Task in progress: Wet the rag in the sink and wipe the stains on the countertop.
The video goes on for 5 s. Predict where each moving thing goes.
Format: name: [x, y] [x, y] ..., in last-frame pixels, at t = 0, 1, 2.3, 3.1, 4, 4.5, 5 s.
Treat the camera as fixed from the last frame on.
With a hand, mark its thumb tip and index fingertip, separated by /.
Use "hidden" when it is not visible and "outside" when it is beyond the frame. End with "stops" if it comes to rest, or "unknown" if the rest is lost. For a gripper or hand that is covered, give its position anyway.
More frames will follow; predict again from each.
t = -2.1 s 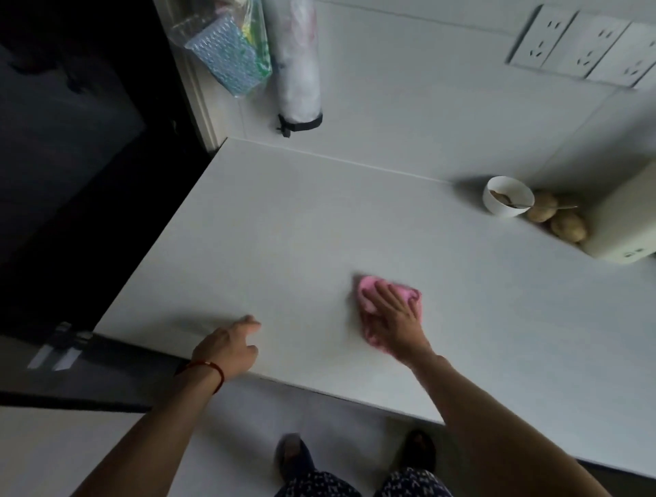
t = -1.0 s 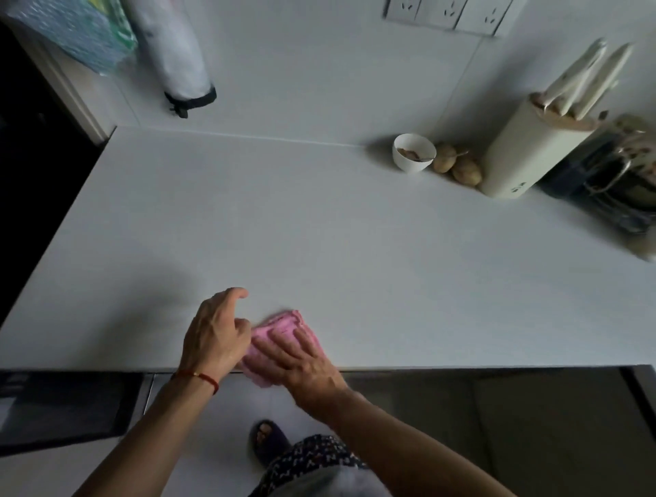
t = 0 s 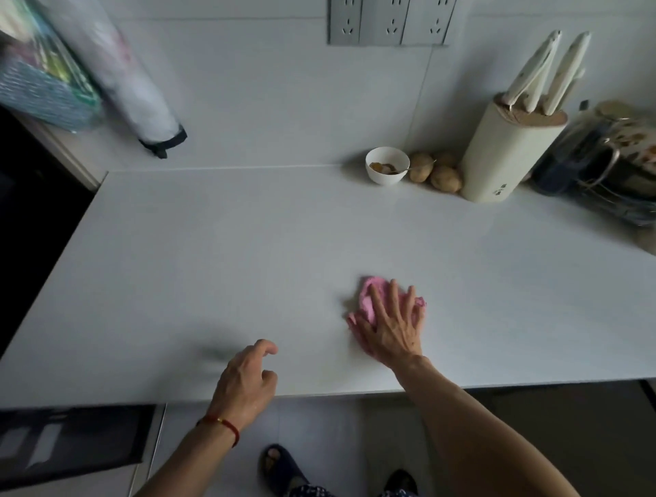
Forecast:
pink rag: [387, 303] [324, 307] [427, 357] outside outside outside outside
left hand: [262, 372]/[276, 352] [247, 333]/[260, 317] [402, 331]/[413, 328] outside outside outside outside
right hand: [353, 318]/[372, 287] [289, 327]/[296, 324] [435, 324]/[425, 341] outside outside outside outside

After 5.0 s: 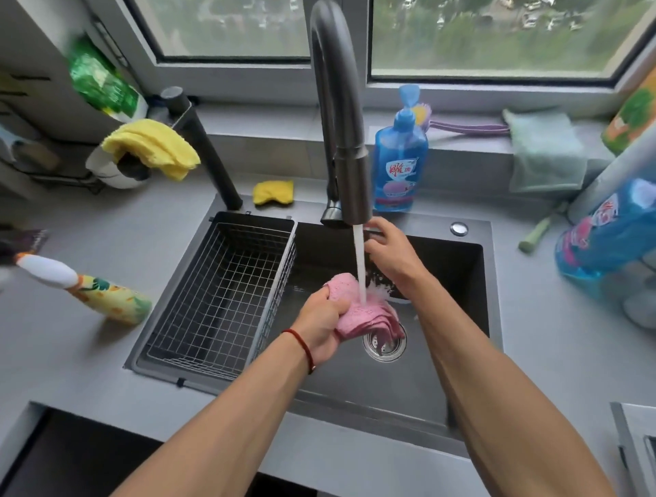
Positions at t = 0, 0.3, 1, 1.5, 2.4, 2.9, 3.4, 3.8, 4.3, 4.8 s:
pink rag: [363, 310] [375, 331] [364, 326] [368, 329] [365, 320] [365, 329] [358, 328] [368, 321] [345, 319] [360, 324]
metal faucet lever: [359, 226] [339, 222] stops
left hand: [350, 305]/[356, 287] [367, 328]/[371, 312] [360, 308]/[360, 310] [356, 316]/[362, 318] [353, 309]/[363, 321] [350, 322]/[353, 318] [337, 314]/[345, 310] [354, 316]/[357, 311] [331, 298]/[340, 299] [346, 306]/[354, 313]
right hand: [365, 245]/[356, 229] [385, 306]/[369, 321] [377, 311]/[369, 310] [383, 322]/[374, 323] [355, 309]/[356, 320] [380, 320]/[370, 324] [381, 342]/[379, 313] [387, 317]/[384, 296] [367, 332]/[362, 317] [373, 312]/[364, 315]

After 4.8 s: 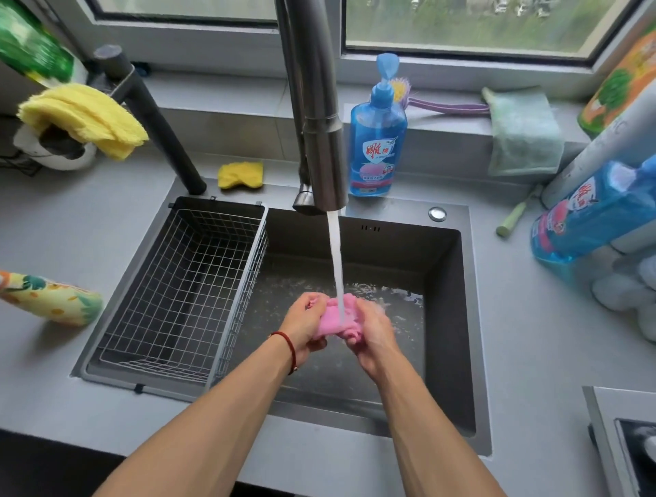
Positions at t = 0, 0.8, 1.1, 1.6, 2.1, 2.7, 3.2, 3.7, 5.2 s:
pink rag: [337, 317] [336, 322] [345, 304] [348, 308] [365, 316] [349, 337] [341, 338] [341, 345] outside
left hand: [322, 298]/[330, 305] [322, 296]/[339, 308] [338, 302]/[352, 309] [320, 226]/[333, 212] [349, 355]/[371, 286] [342, 315]/[340, 309] [330, 360]/[333, 357] [335, 328]/[332, 327] outside
right hand: [350, 303]/[341, 306] [340, 297]/[330, 309] [337, 297]/[333, 309] [360, 286]/[349, 301] [369, 299]/[353, 302] [331, 354]/[335, 352] [340, 354]/[346, 335] [322, 376]/[326, 378] outside

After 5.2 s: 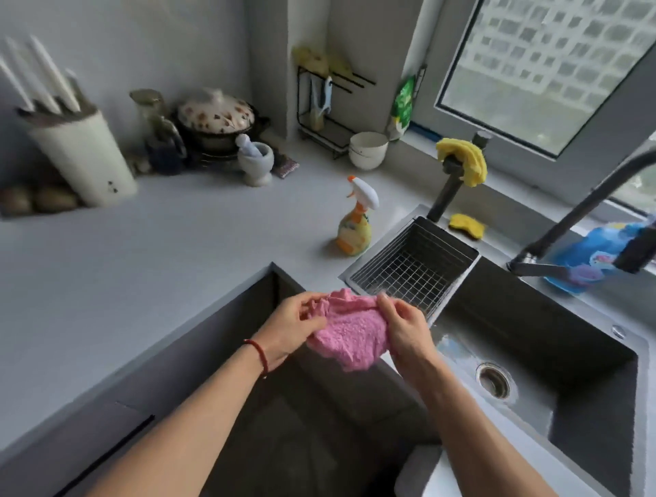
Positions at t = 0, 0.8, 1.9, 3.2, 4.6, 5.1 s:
pink rag: [348, 328] [208, 272] [128, 223] outside outside [114, 248]
left hand: [328, 319]/[334, 296] [95, 303]/[97, 287] [3, 288]/[5, 271] outside outside outside
right hand: [376, 293]/[368, 309] [188, 279]/[211, 258] [88, 244]/[103, 226] outside outside [86, 269]/[94, 249]

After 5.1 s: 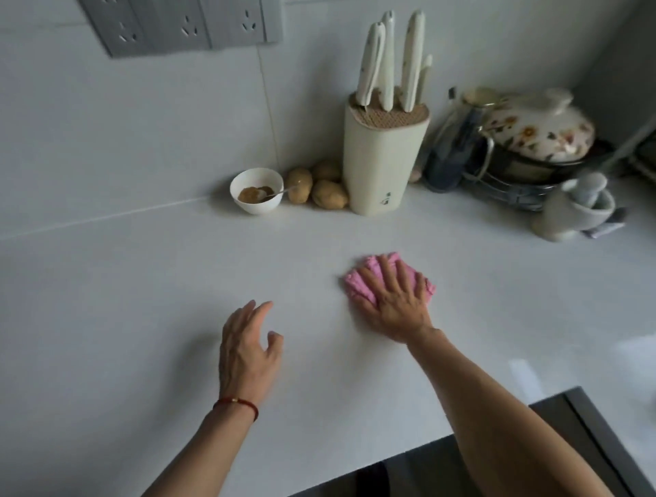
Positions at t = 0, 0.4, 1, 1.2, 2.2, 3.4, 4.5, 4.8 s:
pink rag: [388, 281] [490, 345] [86, 411] [148, 410] [282, 412] [469, 403] outside outside
left hand: [271, 334]/[269, 307] [241, 377]/[244, 339] [8, 495]/[2, 455] [57, 466]/[65, 430] [62, 488]/[49, 457] [323, 418]/[323, 386] [622, 382]/outside outside
right hand: [359, 298]/[364, 270] [446, 329]/[474, 310] [15, 482]/[32, 429] [104, 471]/[98, 427] [229, 435]/[250, 385] [468, 435]/[446, 389] outside outside

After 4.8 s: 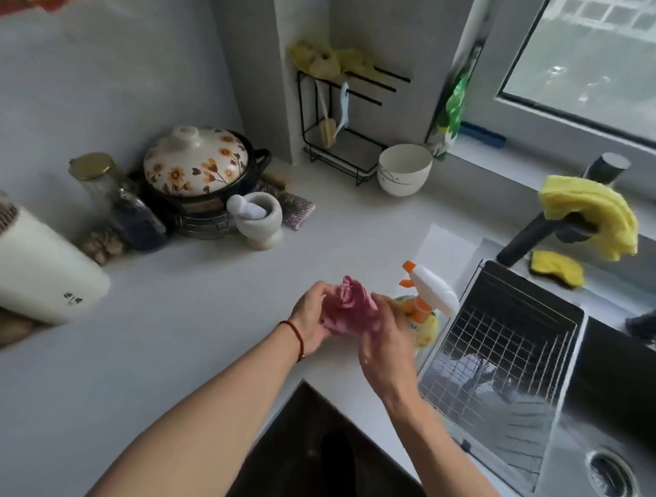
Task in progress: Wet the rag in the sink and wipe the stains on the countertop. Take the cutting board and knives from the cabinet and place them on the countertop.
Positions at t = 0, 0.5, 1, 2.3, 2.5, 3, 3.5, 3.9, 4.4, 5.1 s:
grey cabinet door: hidden hidden hidden outside outside outside outside [332, 429] stops
left hand: [337, 294]/[351, 300] [291, 317]/[304, 329] outside outside outside outside outside outside [219, 490]/[219, 485] [201, 488]/[204, 487]
right hand: [370, 333]/[373, 295] [327, 345]/[316, 335] outside outside outside outside outside outside [246, 443]/[240, 444] [243, 449]/[239, 454]

